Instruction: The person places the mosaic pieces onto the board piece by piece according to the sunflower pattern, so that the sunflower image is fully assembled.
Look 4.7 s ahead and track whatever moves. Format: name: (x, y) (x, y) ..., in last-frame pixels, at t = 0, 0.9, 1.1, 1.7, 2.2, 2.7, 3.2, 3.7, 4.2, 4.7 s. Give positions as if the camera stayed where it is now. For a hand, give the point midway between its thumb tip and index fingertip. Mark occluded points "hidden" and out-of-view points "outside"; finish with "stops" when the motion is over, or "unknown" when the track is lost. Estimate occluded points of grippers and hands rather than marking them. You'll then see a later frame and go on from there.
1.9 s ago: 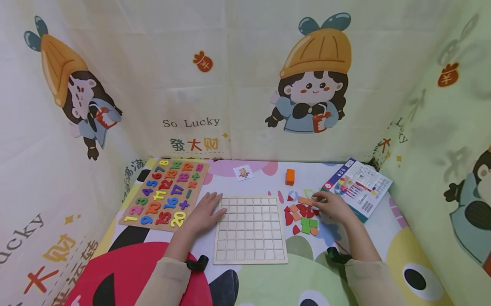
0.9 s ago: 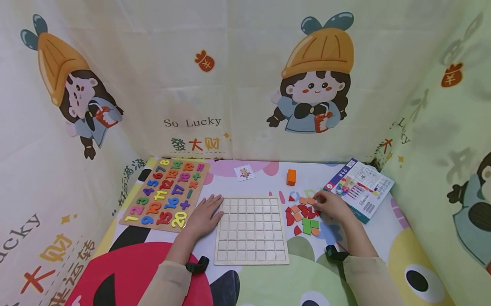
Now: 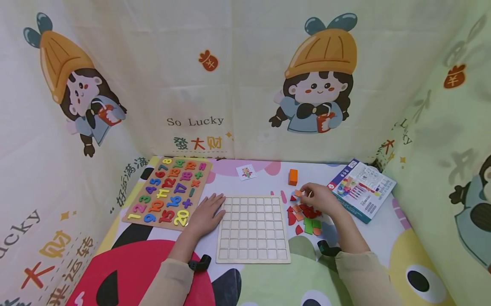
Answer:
orange square mosaic tile: (298, 194) (255, 204) (253, 206) stops
right hand: (300, 198) (257, 206) (255, 208) (254, 209) (253, 209) (271, 198) (295, 195) (294, 199) stops

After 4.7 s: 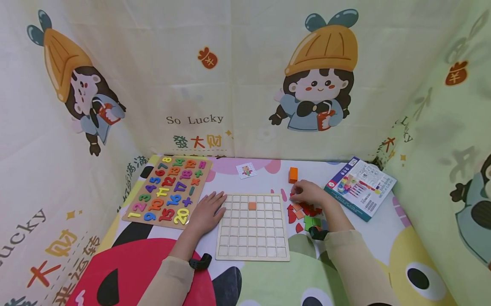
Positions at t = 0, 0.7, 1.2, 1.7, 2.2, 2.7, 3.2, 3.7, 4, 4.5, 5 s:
red triangle mosaic tile: (292, 195) (293, 194) (285, 192) (261, 193) (247, 200) (244, 204) stops
right hand: (292, 199) (293, 198) (285, 196) (262, 196) (247, 202) (244, 206) (244, 208) (245, 206) (254, 199) (288, 196) (310, 201)

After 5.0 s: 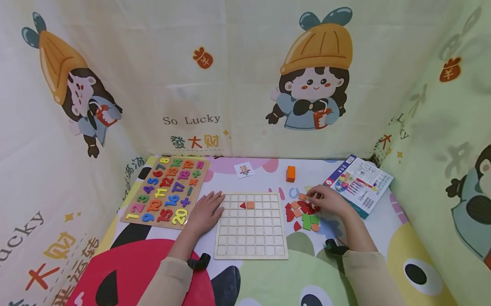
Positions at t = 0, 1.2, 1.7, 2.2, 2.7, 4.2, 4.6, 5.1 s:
red triangle mosaic tile: (309, 205) (309, 204) (310, 202) (307, 200) (289, 196) (258, 205) stops
right hand: (308, 200) (311, 204) (311, 204) (309, 201) (290, 199) (257, 207) stops

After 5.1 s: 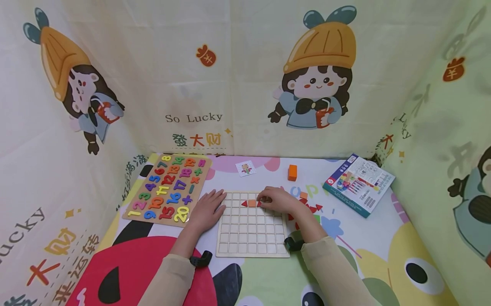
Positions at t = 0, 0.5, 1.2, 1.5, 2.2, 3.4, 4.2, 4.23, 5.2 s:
orange square mosaic tile: hidden hidden (304, 194) (304, 195) (304, 194) (291, 191) (255, 204) (254, 205) (244, 211)
right hand: (259, 204) (279, 193) (306, 195) (306, 197) (306, 196) (293, 195) (258, 207) (256, 207) (244, 212)

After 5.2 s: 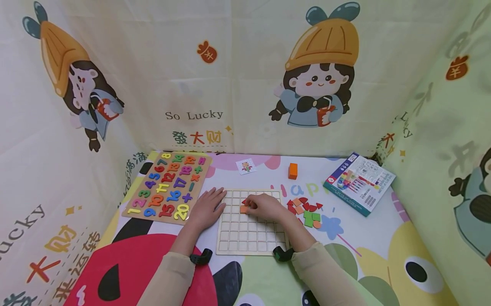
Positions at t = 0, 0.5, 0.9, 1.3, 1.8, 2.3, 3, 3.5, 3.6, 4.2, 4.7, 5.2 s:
rounded orange mosaic tile: (317, 224) (317, 224) (317, 224) (317, 224) (317, 224) (317, 224) (317, 224) (317, 224) (316, 225) (317, 224) (317, 222) (301, 208)
right hand: (244, 210) (244, 211) (243, 211) (249, 208) (279, 199) (302, 199) (325, 226) (319, 226) (319, 226) (317, 227) (318, 225) (303, 212)

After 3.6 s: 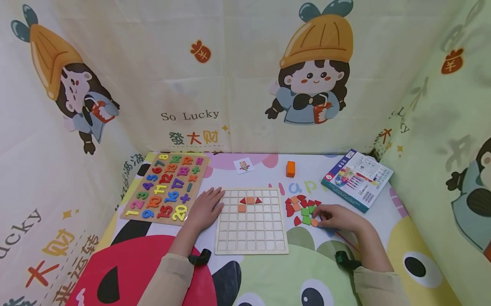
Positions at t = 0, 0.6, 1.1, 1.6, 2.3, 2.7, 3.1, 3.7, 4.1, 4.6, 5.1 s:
rounded orange mosaic tile: (315, 223) (315, 222) (315, 219) (299, 206) (267, 202) (257, 205) (252, 207) stops
right hand: (317, 224) (315, 225) (316, 222) (301, 210) (267, 205) (256, 208) (250, 210) (250, 210) (251, 209) (275, 198) (295, 198)

